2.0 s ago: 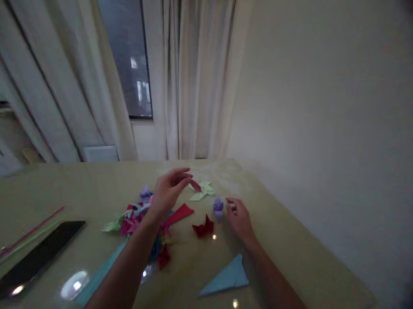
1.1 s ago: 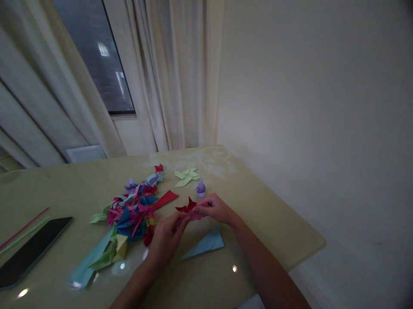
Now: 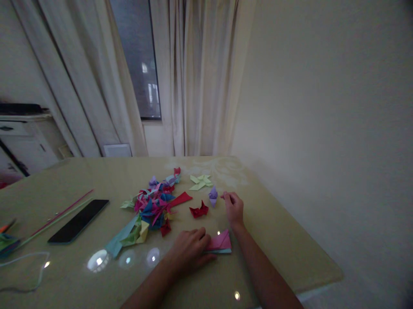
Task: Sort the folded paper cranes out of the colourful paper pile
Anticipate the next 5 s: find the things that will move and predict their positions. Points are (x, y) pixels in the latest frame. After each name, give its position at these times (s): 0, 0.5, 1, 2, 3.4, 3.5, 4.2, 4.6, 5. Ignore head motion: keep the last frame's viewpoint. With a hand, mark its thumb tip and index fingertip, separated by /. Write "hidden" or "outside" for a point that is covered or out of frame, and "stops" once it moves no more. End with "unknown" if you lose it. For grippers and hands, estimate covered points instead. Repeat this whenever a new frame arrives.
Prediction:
pink paper plane: (220, 242) (213, 249) stops
red paper plane: (180, 199) (184, 198) (195, 191) (214, 239) stops
small yellow origami: hidden hidden hidden (173, 213) (198, 204) (210, 199) (216, 218) stops
magenta paper crane: hidden hidden hidden hidden hidden hidden (181, 195) (199, 205) (222, 195)
left hand: (214, 258)/(207, 247) (177, 203)/(178, 203) (187, 201)/(189, 200) (204, 213)/(209, 204) (185, 204)/(188, 199) (170, 207)/(172, 203) (180, 195)/(179, 191) (195, 206)/(196, 205) (164, 205)/(172, 200)
right hand: (225, 192)/(221, 197) (225, 191)/(221, 198) (224, 192)/(221, 197) (212, 194)/(210, 190) (201, 202)/(202, 202) (210, 198)/(212, 197) (210, 198)/(212, 199) (199, 202)/(200, 202) (223, 190)/(223, 192)

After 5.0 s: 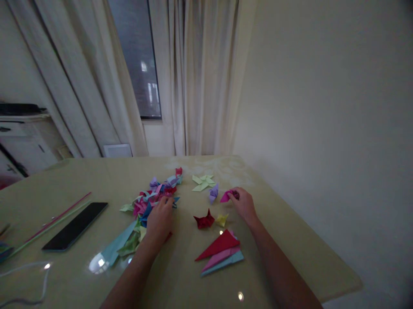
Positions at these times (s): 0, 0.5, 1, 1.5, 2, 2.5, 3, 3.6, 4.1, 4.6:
blue paper crane: (175, 202) (187, 197) (210, 200) (201, 196) stops
small pink origami: hidden hidden hidden hidden hidden (203, 204) (212, 200) (215, 211) stops
light blue paper plane: (117, 245) (117, 245) (117, 245) (117, 245) (117, 245) (117, 245) (115, 245) (114, 245) (123, 219) (211, 213)
left hand: (166, 208)/(174, 202) (179, 200)/(184, 197) (180, 201)/(184, 198) (170, 199)/(172, 197) (166, 201)/(166, 202) (194, 210)/(197, 210) (137, 223)/(137, 215) (105, 262)/(103, 254) (109, 239)/(106, 230) (205, 220)/(209, 206)
right hand: (228, 191)/(228, 193) (218, 195)/(219, 189) (211, 199)/(211, 201) (215, 193)/(216, 190) (218, 192)/(218, 192) (201, 214)/(199, 200) (215, 202)/(216, 203) (218, 208)/(219, 210) (216, 199)/(218, 203) (209, 217)/(204, 216)

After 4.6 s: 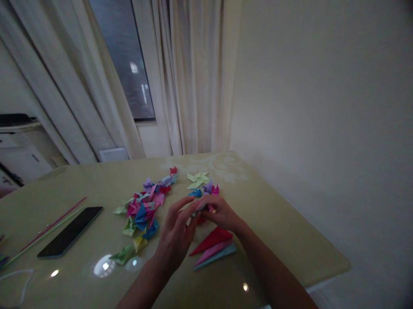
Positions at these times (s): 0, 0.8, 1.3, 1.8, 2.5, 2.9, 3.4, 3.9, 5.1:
light blue paper plane: (199, 209) (225, 235) (224, 250) stops
dark red origami: (161, 233) (161, 233) (174, 226) (187, 219) stops
red origami: hidden hidden hidden hidden hidden hidden (168, 190) (200, 201) (199, 212)
left hand: (194, 216)/(197, 202) (222, 261)/(217, 239) (202, 230)/(199, 230) (186, 224)/(186, 221) (167, 192)/(168, 193) (167, 191)/(169, 191) (164, 191)/(165, 192) (198, 201)/(198, 197) (201, 191)/(202, 192)
right hand: (198, 213)/(195, 212) (213, 222)/(207, 204) (207, 206)/(208, 199) (210, 197)/(210, 197) (203, 201)/(204, 204) (201, 203)/(202, 206) (200, 203)/(201, 206) (202, 200)/(202, 200) (206, 195)/(207, 192)

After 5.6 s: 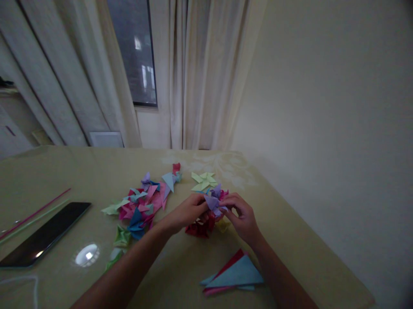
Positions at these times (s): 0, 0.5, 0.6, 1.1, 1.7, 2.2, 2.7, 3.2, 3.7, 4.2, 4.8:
lavender paper crane: (215, 203) (235, 193) (233, 196) stops
light blue paper crane: hidden (176, 177) (176, 177) (181, 176) (231, 204) (253, 191) (245, 193) stops
magenta paper crane: hidden hidden hidden hidden hidden hidden (153, 220) (193, 234) (207, 198) (188, 199) (185, 194)
left hand: (217, 202)/(214, 211) (177, 189)/(181, 180) (179, 188)/(182, 179) (182, 185)/(184, 180) (224, 213)/(232, 211) (157, 220)/(157, 211) (156, 213)/(156, 204) (191, 238)/(189, 232) (149, 214)/(148, 210) (150, 211)/(157, 202) (165, 214)/(168, 208)
right hand: (221, 208)/(219, 206) (241, 189)/(240, 190) (239, 190)/(238, 192) (239, 194)/(237, 194) (229, 201)/(228, 201) (255, 188)/(253, 188) (242, 190)/(244, 188) (192, 243)/(191, 231) (211, 197)/(205, 194) (193, 193)/(190, 192) (167, 216)/(161, 209)

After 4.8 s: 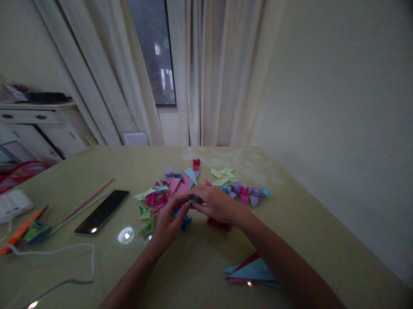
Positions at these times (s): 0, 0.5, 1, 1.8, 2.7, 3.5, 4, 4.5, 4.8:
small light blue origami: (193, 200) (213, 199) hidden hidden hidden (214, 210) stops
pale green paper crane: (143, 195) (166, 200) (193, 206) (197, 217) stops
pink paper plane: (183, 188) (183, 188) (183, 188) (181, 198) (198, 207) (247, 273) (229, 301) stops
pink paper plane: (174, 185) (174, 185) (174, 185) (174, 185) (174, 185) (179, 198) (210, 221) (225, 240) (235, 245)
left hand: (189, 204)/(191, 199) (145, 195)/(147, 194) (184, 211)/(190, 208) (173, 203)/(175, 202) (191, 208)/(190, 199) (175, 205)/(175, 204) (195, 222)/(203, 220) (212, 235)/(213, 237) (214, 237)/(218, 237)
right hand: (191, 207)/(185, 200) (213, 203)/(216, 201) (191, 211)/(185, 204) (204, 210)/(199, 206) (198, 208)/(196, 204) (256, 247)/(253, 246) (253, 253)/(244, 240) (238, 252)/(233, 238) (237, 243)/(237, 243)

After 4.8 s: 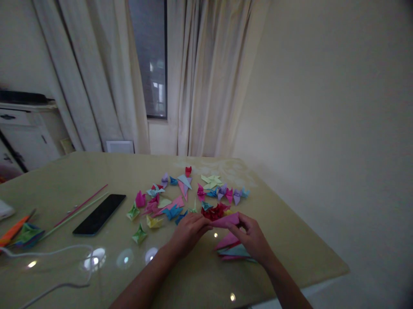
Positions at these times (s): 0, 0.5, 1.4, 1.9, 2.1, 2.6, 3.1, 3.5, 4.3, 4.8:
pale green paper crane: (194, 210) (194, 210) (194, 210) (194, 210) (194, 210) (194, 210) (193, 213) (200, 203) (215, 200) (220, 194)
pink paper plane: (226, 221) (235, 233) (230, 236) (227, 237) (227, 237) hidden hidden hidden hidden hidden
pink paper plane: (175, 203) (176, 202) (215, 223) (239, 231) (241, 232) (234, 225) stops
pale green paper plane: (164, 203) (164, 203) (164, 203) (172, 203) (173, 204) (201, 212) (240, 224) (241, 234) (248, 229) (248, 229)
blue origami: (181, 217) (181, 217) (181, 217) (181, 217) (181, 217) (181, 217) hidden hidden (173, 231) (178, 232)
left hand: (208, 225)/(211, 226) (170, 205)/(170, 207) (200, 215)/(205, 213) (166, 205)/(169, 209) (167, 206)/(169, 210) (169, 195)/(171, 191) (197, 211)/(195, 201) (196, 210)/(198, 206) (175, 234)/(179, 223) (181, 235)/(188, 228)
right hand: (226, 222)/(226, 225) (242, 229)/(246, 231) (222, 218)/(220, 221) (241, 231)/(240, 221) (237, 233)/(234, 222) (216, 230)/(216, 213) (242, 222)/(243, 221) (236, 226)/(240, 211) (220, 191)/(217, 187) (195, 231)/(192, 214)

